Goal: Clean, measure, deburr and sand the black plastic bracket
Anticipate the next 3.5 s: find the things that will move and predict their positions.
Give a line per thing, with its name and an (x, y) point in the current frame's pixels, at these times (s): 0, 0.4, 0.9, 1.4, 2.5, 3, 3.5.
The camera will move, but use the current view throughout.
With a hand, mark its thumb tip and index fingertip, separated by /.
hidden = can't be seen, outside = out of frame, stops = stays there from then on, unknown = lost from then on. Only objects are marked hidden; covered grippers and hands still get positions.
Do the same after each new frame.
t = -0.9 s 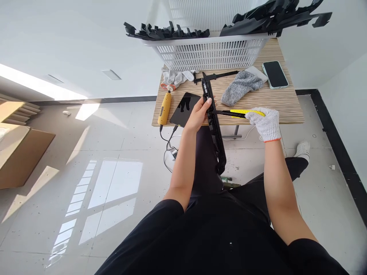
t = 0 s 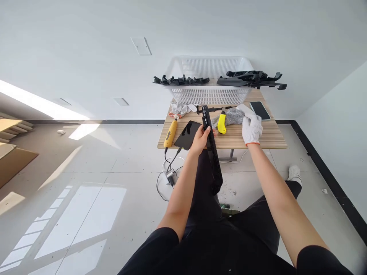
long black plastic bracket: (212, 150) (212, 151) (211, 150) (210, 149) (207, 158) stops
white and gray sanding block: (243, 108) (242, 108) (243, 109) (247, 111) (214, 122) (212, 122) (217, 117)

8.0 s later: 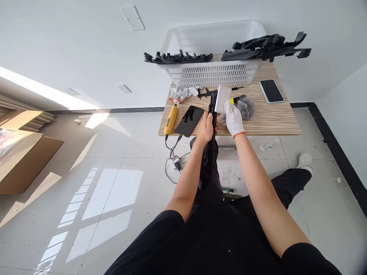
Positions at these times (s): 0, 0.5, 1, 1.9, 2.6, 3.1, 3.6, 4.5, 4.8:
white and gray sanding block: (223, 99) (220, 101) (217, 102) (230, 102) (224, 102) (223, 102) (222, 103) (222, 102) (226, 101)

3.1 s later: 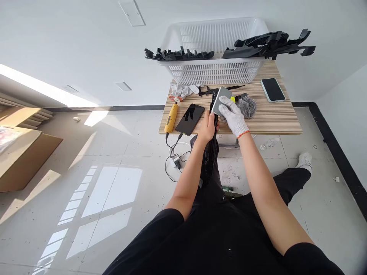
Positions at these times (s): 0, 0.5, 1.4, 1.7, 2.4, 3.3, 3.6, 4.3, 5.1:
long black plastic bracket: (210, 141) (210, 140) (210, 141) (210, 140) (210, 133) (214, 141) (211, 139) (219, 127) (213, 129)
white and gray sanding block: (223, 100) (223, 101) (223, 100) (226, 100) hidden (215, 125) (215, 123) (226, 114) (228, 110)
left hand: (212, 110)/(214, 118) (212, 110)/(214, 118) (212, 109)/(213, 118) (213, 109)/(214, 119) (211, 107)/(215, 110) (205, 106)/(209, 109) (210, 109)/(212, 108) (222, 128)/(218, 125) (213, 126)/(212, 125)

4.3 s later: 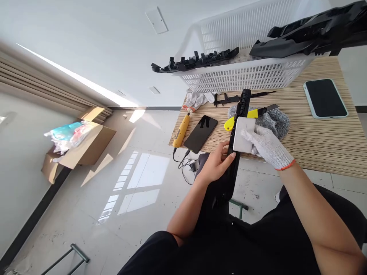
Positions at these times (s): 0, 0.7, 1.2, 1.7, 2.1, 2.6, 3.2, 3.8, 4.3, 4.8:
long black plastic bracket: (233, 149) (225, 151) (229, 155) (231, 155) (234, 156) (234, 156) (232, 158) (232, 158) (234, 159) (238, 155)
white and gray sanding block: (244, 134) (247, 131) (253, 124) (242, 128) (238, 133) (240, 134) (239, 136) (239, 141) (246, 135) (249, 132)
left hand: (236, 154)/(233, 145) (225, 148)/(226, 144) (227, 150)/(228, 146) (231, 151)/(224, 137) (232, 152)/(226, 138) (232, 151)/(225, 137) (231, 150)/(223, 136) (231, 151)/(224, 136) (232, 151)/(228, 137) (242, 174)/(234, 148)
right hand: (239, 132)/(240, 134) (240, 140)/(238, 138) (240, 138)/(241, 133) (241, 138)/(244, 120) (242, 137)/(237, 134) (243, 138)/(241, 136) (240, 145)/(240, 134) (244, 147)/(235, 137) (249, 145)/(242, 132) (246, 142)/(249, 127)

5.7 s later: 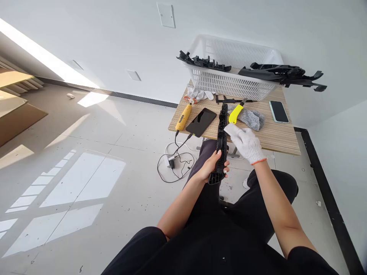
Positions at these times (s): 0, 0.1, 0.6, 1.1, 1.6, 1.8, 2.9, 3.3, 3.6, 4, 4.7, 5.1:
right hand: (233, 135)/(233, 126) (232, 135)/(231, 126) (228, 134)/(232, 123) (229, 134)/(232, 123) (226, 134)/(228, 123) (225, 134)/(228, 122) (227, 135)/(232, 124) (228, 139)/(232, 126) (228, 138)/(233, 125) (230, 135)/(235, 125) stops

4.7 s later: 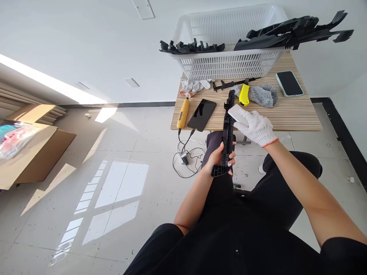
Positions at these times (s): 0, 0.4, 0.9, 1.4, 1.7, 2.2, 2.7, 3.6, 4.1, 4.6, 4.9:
white and gray sanding block: (237, 114) (239, 112) (239, 112) (240, 116) (232, 117) (233, 114) (237, 111) (230, 111) (229, 112) (237, 112) (224, 117)
right hand: (235, 124)/(241, 108) (236, 123)/(241, 106) (236, 124)/(242, 105) (241, 109)/(241, 114) (234, 108)/(236, 112) (239, 104)/(243, 108) (240, 105)/(243, 109) (235, 103)/(238, 109) (234, 102)/(237, 109) (243, 103)/(245, 109) (230, 107)/(234, 112)

